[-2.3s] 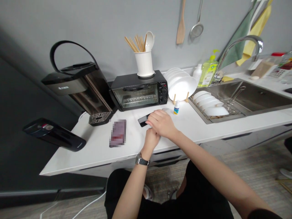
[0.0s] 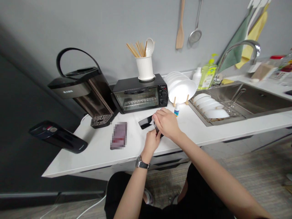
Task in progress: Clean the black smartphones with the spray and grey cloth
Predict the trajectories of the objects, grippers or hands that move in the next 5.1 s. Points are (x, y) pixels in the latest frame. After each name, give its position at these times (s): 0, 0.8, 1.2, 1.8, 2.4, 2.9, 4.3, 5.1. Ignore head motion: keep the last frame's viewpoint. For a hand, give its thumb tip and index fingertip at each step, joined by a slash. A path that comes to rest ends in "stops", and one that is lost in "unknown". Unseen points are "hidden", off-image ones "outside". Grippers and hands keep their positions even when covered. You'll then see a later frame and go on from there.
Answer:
black smartphone: (158, 130) (159, 126) (159, 126) (160, 126) (163, 124) hidden (163, 126) (165, 133)
grey cloth: (154, 122) (153, 119) (166, 114) (155, 117) hidden hidden (162, 118) (156, 122)
right hand: (152, 116)/(154, 120) (157, 113)/(156, 118) (147, 125)/(148, 125) (157, 107)/(159, 116) (161, 106)/(164, 116) (148, 123)/(147, 122) (164, 105)/(166, 116) (152, 117)/(155, 121)

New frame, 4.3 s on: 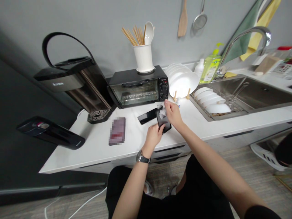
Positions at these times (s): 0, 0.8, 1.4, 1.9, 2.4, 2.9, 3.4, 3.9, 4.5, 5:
black smartphone: (163, 122) (165, 128) (167, 122) (162, 129) (163, 125) (163, 124) (158, 129) (167, 121) (158, 129) (161, 127)
grey cloth: (162, 113) (157, 118) (171, 114) (155, 123) (178, 124) (182, 113) (173, 116) (160, 125) (158, 122) (164, 117)
left hand: (164, 125)/(165, 126) (163, 126)/(162, 131) (165, 127)/(165, 128) (163, 127)/(163, 129) (159, 127)/(156, 127) (160, 128)/(160, 126) (159, 129)/(161, 130) (155, 132)/(158, 132) (159, 129)/(160, 133) (160, 128)/(161, 131)
right hand: (165, 99)/(167, 110) (152, 112)/(155, 116) (176, 102)/(177, 114) (157, 117)/(157, 119) (178, 119)/(181, 125) (187, 111)/(185, 119) (162, 123)/(159, 125) (151, 137)/(141, 130) (159, 123)/(159, 125) (166, 117)/(161, 118)

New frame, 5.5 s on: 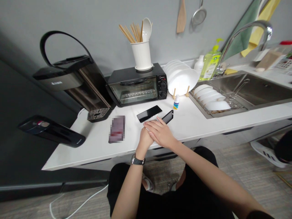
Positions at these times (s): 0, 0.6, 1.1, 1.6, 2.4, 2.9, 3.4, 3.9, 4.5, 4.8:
black smartphone: (167, 118) (161, 124) (169, 116) (165, 120) (160, 125) (170, 117) (168, 118) (161, 124) (156, 128) (168, 118)
grey cloth: (157, 121) (169, 117) (153, 127) (156, 120) (160, 121) (164, 122) (161, 123) (167, 121) (158, 117) (162, 123)
left hand: (154, 130)/(156, 125) (159, 126)/(160, 126) (155, 129)/(156, 131) unknown
right hand: (149, 133)/(143, 126) (170, 111)/(169, 113) (154, 126)/(151, 123) (155, 122)/(152, 120) (163, 116)/(160, 118) (147, 136)/(142, 125) (144, 141)/(142, 128) (162, 116)/(163, 115) (154, 123)/(153, 124) (142, 140)/(140, 128)

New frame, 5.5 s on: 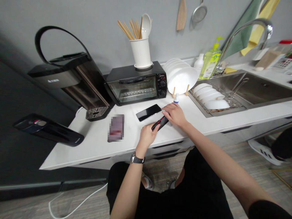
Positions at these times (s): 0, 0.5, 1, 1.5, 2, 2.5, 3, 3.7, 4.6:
black smartphone: (161, 123) (161, 124) (170, 115) (168, 116) (161, 122) (170, 115) (166, 118) (161, 124) (159, 127)
grey cloth: hidden hidden (165, 116) (161, 118) (165, 114) (168, 115) (160, 124) hidden (158, 119)
right hand: (162, 112)/(161, 111) (163, 111)/(161, 113) (143, 128)/(145, 123) (142, 135)/(144, 123) (163, 107)/(164, 113) (149, 122)/(150, 122) (138, 142)/(140, 128) (166, 108)/(162, 113) (155, 126)/(155, 122)

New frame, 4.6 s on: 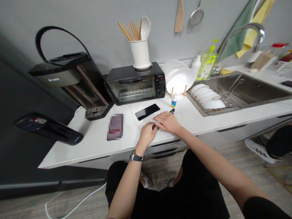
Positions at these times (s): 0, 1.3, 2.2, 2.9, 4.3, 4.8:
black smartphone: (157, 125) (160, 123) (166, 115) (155, 118) (158, 121) (159, 120)
grey cloth: (156, 117) hidden (159, 117) hidden (158, 111) (156, 111)
left hand: (156, 126)/(158, 127) (159, 124)/(161, 124) (153, 127)/(155, 123) (152, 118)/(149, 117) (158, 120)/(160, 120) (159, 119)/(160, 120)
right hand: (154, 124)/(154, 121) (161, 115)/(161, 116) (146, 129)/(142, 126) (165, 109)/(163, 115) (149, 111)/(156, 112) (150, 109)/(149, 107)

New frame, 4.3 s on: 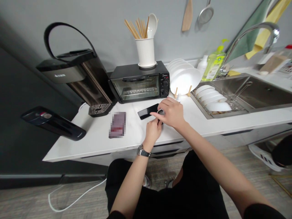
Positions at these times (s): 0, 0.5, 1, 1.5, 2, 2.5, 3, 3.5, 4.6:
grey cloth: (161, 112) (159, 111) (162, 107) (172, 101) (163, 103) (162, 107) (161, 108) (163, 107) hidden
right hand: (152, 111)/(159, 112) (153, 109)/(152, 107) (155, 105)/(161, 103) (152, 109)/(151, 111) (155, 106)/(161, 101) (156, 106)/(159, 108) (156, 107)/(156, 105) (155, 106)/(160, 104) (155, 105)/(157, 105)

